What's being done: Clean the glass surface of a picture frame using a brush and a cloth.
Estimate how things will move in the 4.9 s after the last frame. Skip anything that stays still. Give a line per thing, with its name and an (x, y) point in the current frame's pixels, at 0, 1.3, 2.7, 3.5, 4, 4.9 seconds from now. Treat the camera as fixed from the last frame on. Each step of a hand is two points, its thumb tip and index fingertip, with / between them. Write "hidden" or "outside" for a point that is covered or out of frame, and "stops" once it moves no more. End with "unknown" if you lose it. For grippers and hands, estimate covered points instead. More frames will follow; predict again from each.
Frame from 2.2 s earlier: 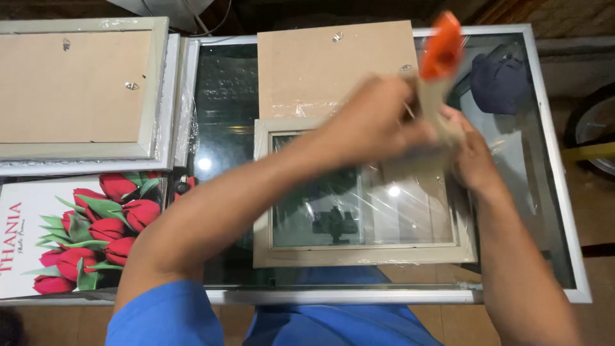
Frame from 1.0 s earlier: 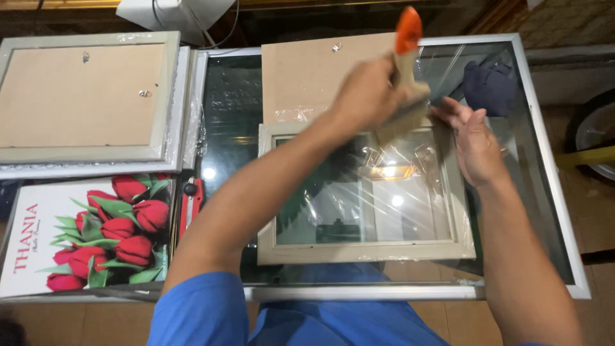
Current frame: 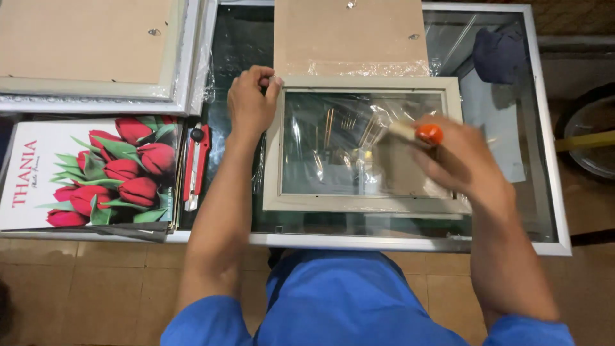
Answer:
wide paintbrush with orange-tipped handle: (406, 136) (308, 166) (516, 159) (459, 105) (451, 89) (402, 184)
left hand: (276, 82)/(270, 76) (279, 80)/(274, 87) stops
right hand: (412, 151)/(413, 140) (304, 181)/(286, 160) (512, 147)/(510, 139) (455, 100)/(456, 87) (451, 86)/(448, 74) (409, 195)/(392, 184)

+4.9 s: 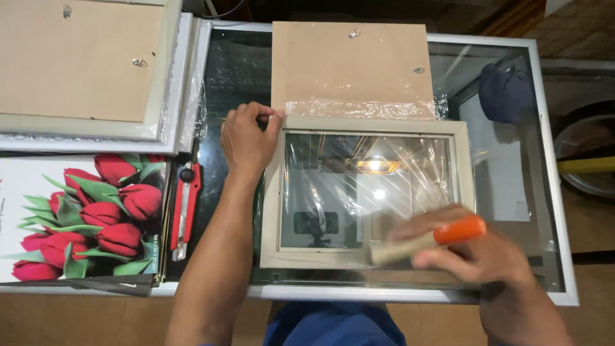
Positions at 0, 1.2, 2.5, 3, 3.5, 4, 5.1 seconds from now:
wide paintbrush with orange-tipped handle: (408, 248) (393, 235) (347, 271) (478, 211) (362, 226) (476, 228) (386, 175)
right hand: (416, 262)/(397, 246) (374, 250)/(367, 232) (357, 289)/(337, 271) (478, 210)/(467, 198) (358, 231)/(349, 213) (468, 238)/(453, 215) (377, 191)/(372, 163)

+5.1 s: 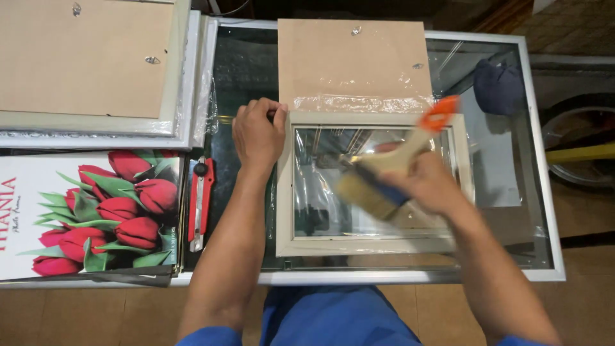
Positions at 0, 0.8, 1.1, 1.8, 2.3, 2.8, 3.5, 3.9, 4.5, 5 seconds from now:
wide paintbrush with orange-tipped handle: (394, 165) (450, 150) (392, 167) (520, 171) (339, 203) (501, 167) (539, 186) (302, 207) (324, 145) (349, 231)
right hand: (386, 180)/(380, 154) (423, 155)/(432, 135) (397, 168)/(388, 157) (499, 172)/(500, 148) (332, 213)/(321, 188) (487, 175)/(488, 170) (532, 187)/(536, 161) (292, 221)/(278, 196) (329, 155)/(320, 132) (350, 251)/(343, 241)

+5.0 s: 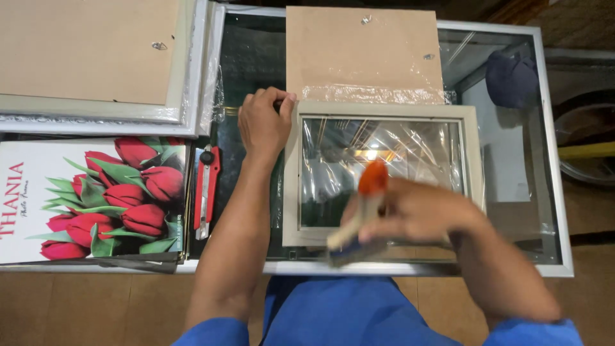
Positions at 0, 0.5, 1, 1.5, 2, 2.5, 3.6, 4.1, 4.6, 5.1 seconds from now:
wide paintbrush with orange-tipped handle: (360, 221) (374, 188) (397, 103) (434, 114) (459, 233) (478, 134) (361, 152) (453, 107) (274, 120) (454, 120)
left hand: (292, 98)/(287, 103) (296, 98)/(287, 103) (295, 99)/(286, 103) (294, 99)/(285, 103) (292, 99)/(283, 103) (291, 97)/(281, 103) (357, 143)/(347, 132) (466, 106)/(464, 97) (273, 113)/(268, 103) (461, 115)/(456, 105)
right hand: (360, 241)/(354, 231) (386, 201)/(359, 178) (394, 115)/(390, 99) (430, 132)/(423, 112) (462, 252)/(447, 241) (475, 144)/(466, 139) (454, 115)/(457, 98) (501, 91)/(455, 84) (477, 94)/(453, 93) (498, 90)/(455, 87)

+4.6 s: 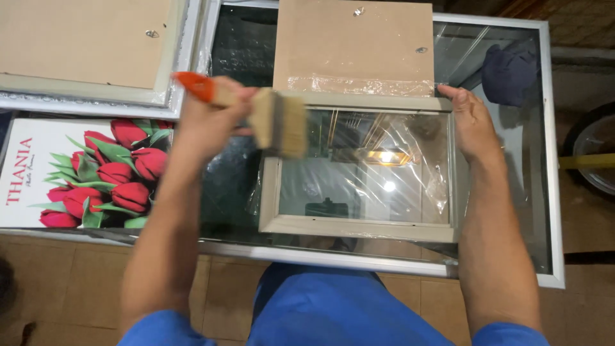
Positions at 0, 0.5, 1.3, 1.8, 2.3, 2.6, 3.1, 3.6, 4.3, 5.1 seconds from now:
wide paintbrush with orange-tipped handle: (250, 111) (425, 115) (321, 131) (360, 146) (315, 167) (413, 202) (264, 183) (324, 106) (357, 181) (388, 58)
left hand: (248, 105)/(244, 95) (431, 110)/(428, 100) (324, 126)/(324, 118) (364, 144)/(362, 133) (321, 171)/(318, 165) (417, 205)/(419, 200) (259, 179)/(261, 145) (331, 102)/(340, 94) (370, 181)/(369, 165) (398, 57)/(396, 28)
right hand: (461, 91)/(441, 91) (479, 87)/(441, 84) (457, 91)/(437, 89) (458, 90)/(439, 88) (452, 94)/(438, 90) (455, 92)/(440, 89) (448, 96)/(441, 91) stops

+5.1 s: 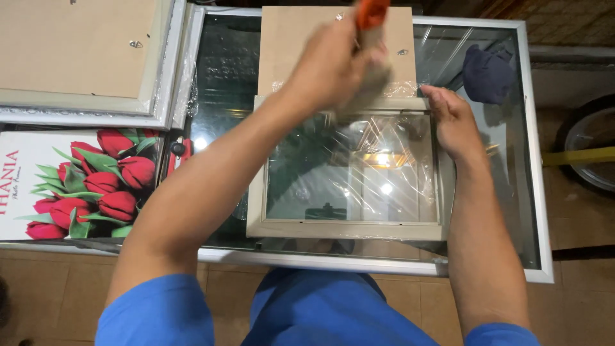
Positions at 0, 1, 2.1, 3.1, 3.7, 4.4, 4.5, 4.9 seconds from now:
wide paintbrush with orange-tipped handle: (368, 60) (397, 57) (413, 152) (325, 159) (306, 200) (428, 162) (493, 158) (508, 181)
left hand: (378, 58)/(374, 30) (402, 49)/(399, 35) (267, 97)/(255, 98) (264, 95)/(255, 105) (266, 98)/(256, 103) (262, 92)/(255, 103) stops
right hand: (431, 95)/(420, 90) (472, 82)/(432, 84) (414, 170)/(411, 163) (334, 167)/(302, 139) (306, 221)/(317, 220) (434, 169)/(431, 145) (510, 155)/(513, 134) (510, 135)/(532, 126)

